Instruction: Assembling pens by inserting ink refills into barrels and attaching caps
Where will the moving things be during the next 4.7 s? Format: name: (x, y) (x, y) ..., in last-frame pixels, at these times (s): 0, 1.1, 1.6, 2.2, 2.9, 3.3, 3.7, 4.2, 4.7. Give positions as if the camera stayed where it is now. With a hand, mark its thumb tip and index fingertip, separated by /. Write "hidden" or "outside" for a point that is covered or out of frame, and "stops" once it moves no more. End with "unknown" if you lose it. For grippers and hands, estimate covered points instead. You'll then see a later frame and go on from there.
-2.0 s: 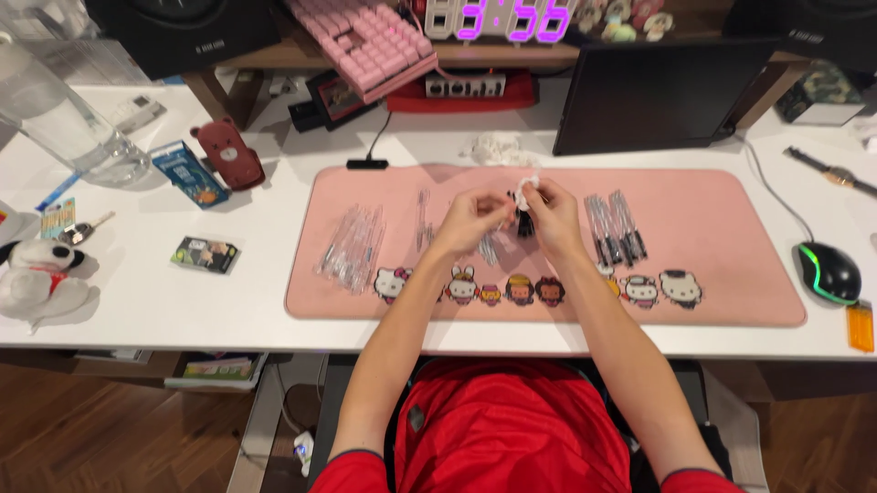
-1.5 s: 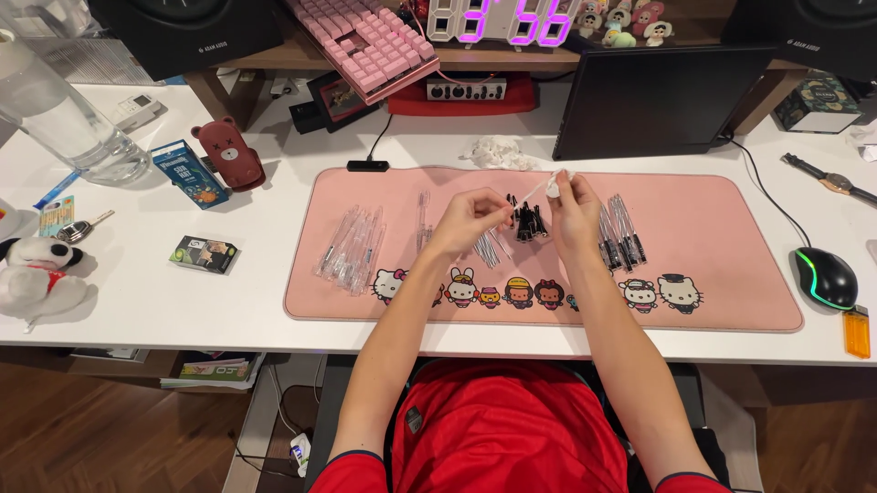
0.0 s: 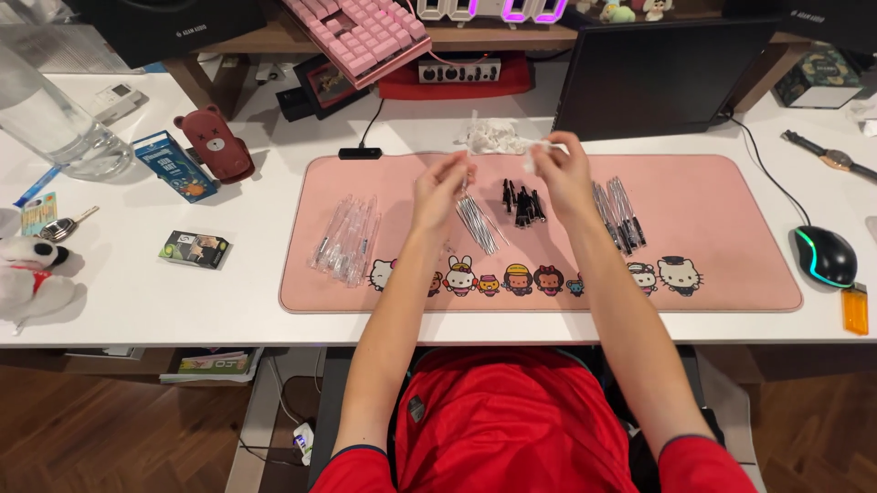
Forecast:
crumpled white tissue: (536, 155) (491, 132) stops
thin ink refill: (471, 140) (532, 177) (543, 170) (546, 172) (538, 173) (525, 180) hidden hidden hidden
clear pen barrel: hidden hidden hidden (487, 220) (490, 215) (487, 214) (483, 213) (479, 211) (468, 189)
left hand: (466, 169)/(464, 154) (458, 174)/(445, 167) (413, 187)/(406, 191) (501, 205)/(511, 207) (498, 200)/(511, 205) (500, 200)/(512, 203) (495, 194)/(506, 197) (496, 190)/(509, 193) (474, 177)/(481, 171)
right hand: (533, 148)/(543, 140) (562, 143)/(555, 142) (567, 143)/(561, 137) (581, 141)/(585, 132) (575, 141)/(578, 135) (550, 152)/(553, 150) (523, 167)/(523, 170) (516, 170)/(508, 174) (530, 169)/(524, 164)

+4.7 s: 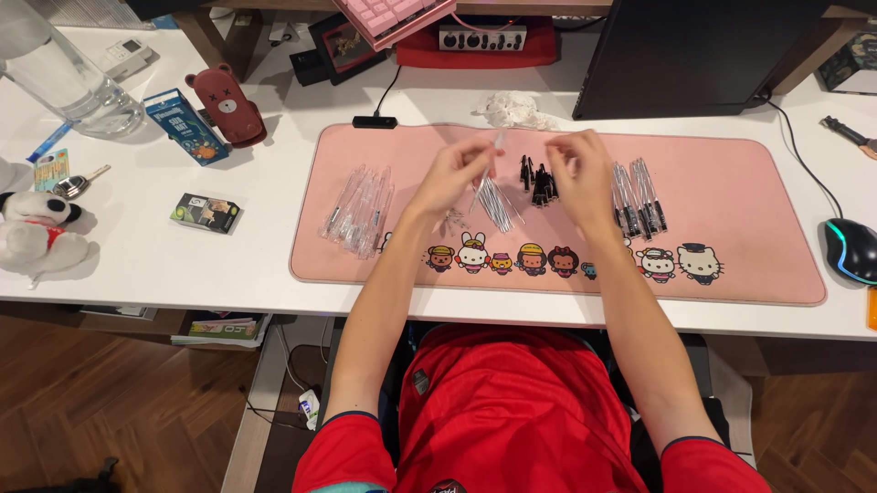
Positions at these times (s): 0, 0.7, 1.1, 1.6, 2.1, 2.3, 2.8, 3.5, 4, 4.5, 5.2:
crumpled white tissue: (510, 108) (510, 108) (510, 108) (510, 108) (499, 109) (502, 102) (509, 66) (499, 131) (506, 132) (515, 152) (523, 150)
clear pen barrel: (486, 167) (432, 157) (432, 161) hidden hidden hidden hidden hidden hidden (431, 181) (431, 181)
black pen cap piece: hidden (560, 177) (578, 161) (501, 145) (482, 136) (480, 137) (480, 136) (478, 139) (485, 136) (504, 164) (512, 153)
left hand: (493, 155)/(500, 149) (432, 164)/(424, 164) (435, 167)/(422, 163) (496, 163)/(497, 158) (477, 155)/(480, 159) (475, 156)/(478, 161) (475, 156)/(478, 161) (478, 156)/(475, 156) (481, 155)/(481, 153) (503, 174)/(507, 176) (500, 163)/(506, 165)
right hand: (551, 149)/(546, 143) (553, 181)/(562, 181) (567, 156)/(569, 160) (512, 127)/(508, 130) (500, 117)/(506, 82) (498, 108)/(501, 102) (525, 53)/(529, 64) (506, 152)/(497, 134) (503, 133)/(504, 114) (512, 150)/(510, 146) (524, 143)/(521, 142)

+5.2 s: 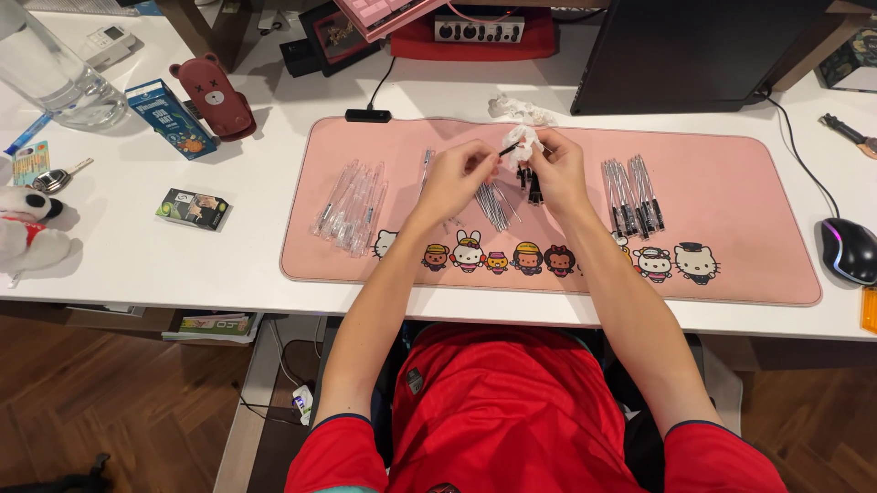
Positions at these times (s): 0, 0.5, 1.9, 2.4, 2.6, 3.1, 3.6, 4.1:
left hand: (496, 160)/(502, 162) (494, 144)/(497, 138) (507, 164)/(506, 158) (510, 161)/(505, 162) (508, 157)/(505, 163) (507, 157)/(505, 166) (507, 157)/(503, 165) (506, 160)/(504, 153)
right hand: (520, 139)/(517, 138) (508, 155)/(505, 152) (523, 143)/(522, 146) (524, 142)/(524, 145) (521, 144)/(522, 146) (522, 140)/(522, 142) (523, 142)/(524, 145) (518, 146)/(521, 149)

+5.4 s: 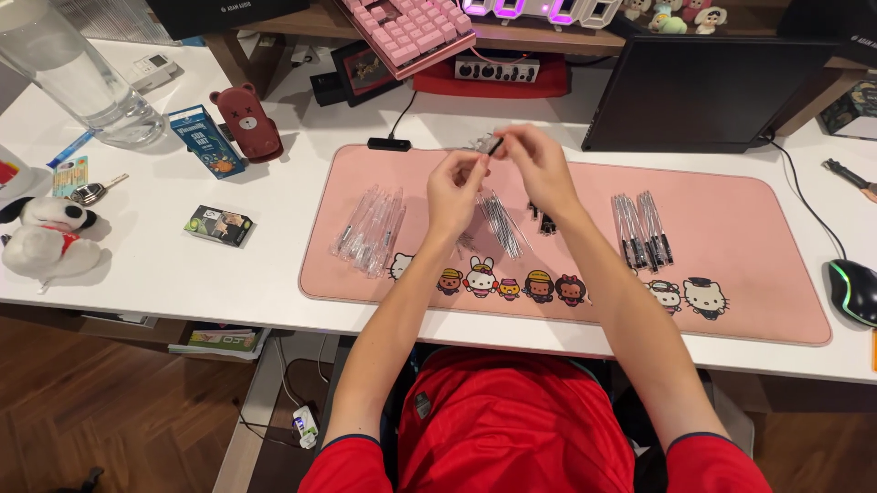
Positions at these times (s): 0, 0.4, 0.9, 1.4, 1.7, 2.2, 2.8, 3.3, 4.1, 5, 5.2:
clear pen barrel: hidden hidden (448, 180) (510, 216) (515, 220) (513, 217) (513, 217) (507, 214) (526, 201) stops
black pen cap piece: (495, 147) (535, 169) (549, 177) (554, 178) (552, 179) (549, 176) (543, 182) (527, 186) (544, 164) stops
left hand: (488, 157)/(487, 160) (452, 151)/(451, 153) (448, 185)/(443, 181) (524, 201)/(530, 192) (532, 209)/(539, 201) (528, 205)/(534, 197) (525, 201)/(532, 196) (521, 198)/(527, 191) (528, 203)/(535, 195) stops
right hand: (508, 139)/(494, 130) (549, 159)/(548, 145) (567, 161)/(571, 150) (570, 159)/(570, 157) (568, 160)/(569, 157) (567, 160)/(569, 159) (554, 166)/(556, 164) (536, 178)/(532, 173) (532, 183)/(549, 148) stops

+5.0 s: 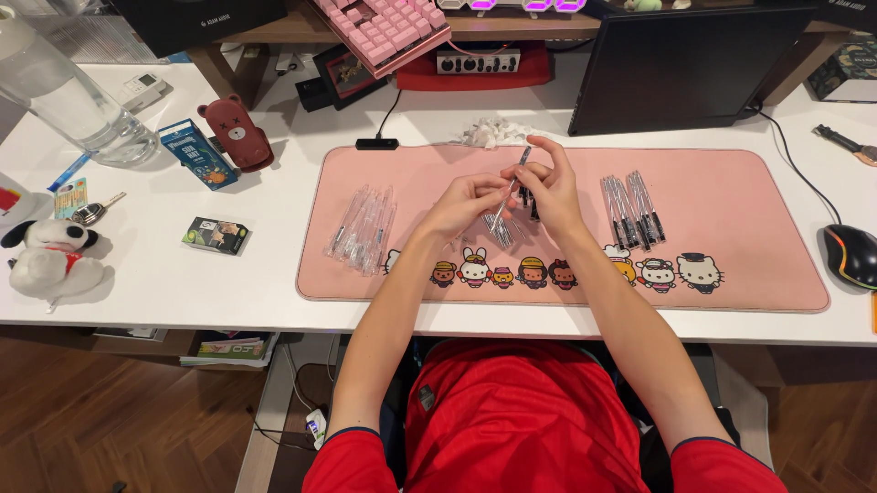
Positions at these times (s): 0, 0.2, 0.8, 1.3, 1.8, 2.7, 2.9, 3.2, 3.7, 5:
clear pen barrel: (507, 193) (507, 192) (510, 192) (516, 159) (485, 192) (490, 162) (499, 188) (507, 168) (495, 154) (595, 198)
black pen cap piece: (525, 156) (525, 153) (526, 154) (550, 158) (523, 148) (475, 130) (524, 149) (548, 158) (522, 174) (606, 232)
left hand: (510, 193)/(517, 185) (509, 192)/(514, 183) (504, 177)/(518, 181) (481, 156)/(506, 152) (491, 166)/(500, 163) (489, 159)/(497, 154) (506, 175)/(516, 177) (461, 147)/(501, 161) (426, 134)/(471, 138) (376, 235)/(380, 211)
right hand: (518, 169)/(530, 137) (518, 168)/(528, 136) (519, 165)/(528, 138) (535, 153)/(538, 145) (520, 163)/(506, 160) (511, 173)/(506, 176) (530, 157)/(514, 156) (545, 150)/(537, 157) (516, 171)/(517, 163) (635, 208)/(653, 210)

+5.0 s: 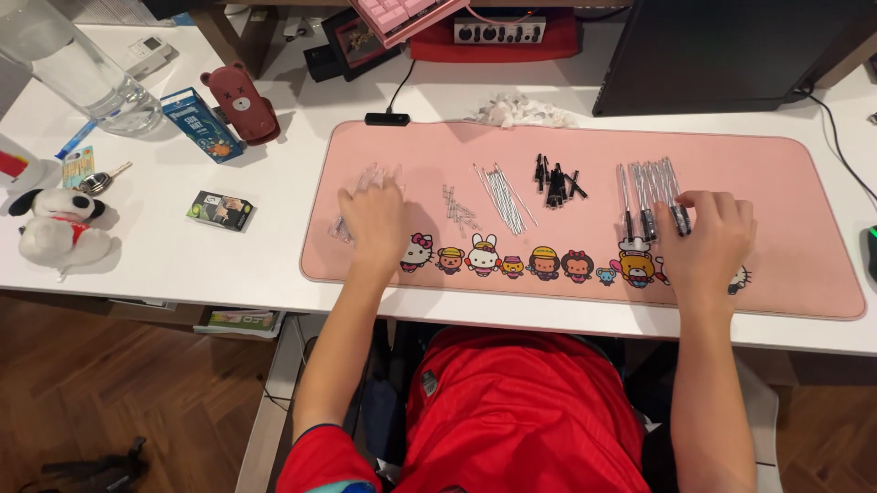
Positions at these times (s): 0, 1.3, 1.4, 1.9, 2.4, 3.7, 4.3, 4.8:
crumpled white tissue: (513, 111) (494, 102) (504, 73) (524, 84) (500, 119) (535, 127) (545, 132) (535, 133)
clear pen barrel: hidden hidden (403, 169) (473, 120) (482, 108) (507, 143) (560, 123) (551, 130)
left hand: (385, 218)/(389, 193) (420, 190)/(392, 197) (391, 187)/(397, 191) (486, 137)/(477, 127) (505, 131)/(493, 106) (528, 150)/(512, 139) (533, 148)/(535, 151) (530, 158)/(523, 156)
right hand: (662, 200)/(681, 203) (510, 95)/(511, 92) (531, 73)/(525, 70) (543, 86)/(546, 79) (514, 121)/(516, 112) (534, 143)/(528, 130) (547, 136)/(539, 136) (539, 141)/(532, 148)

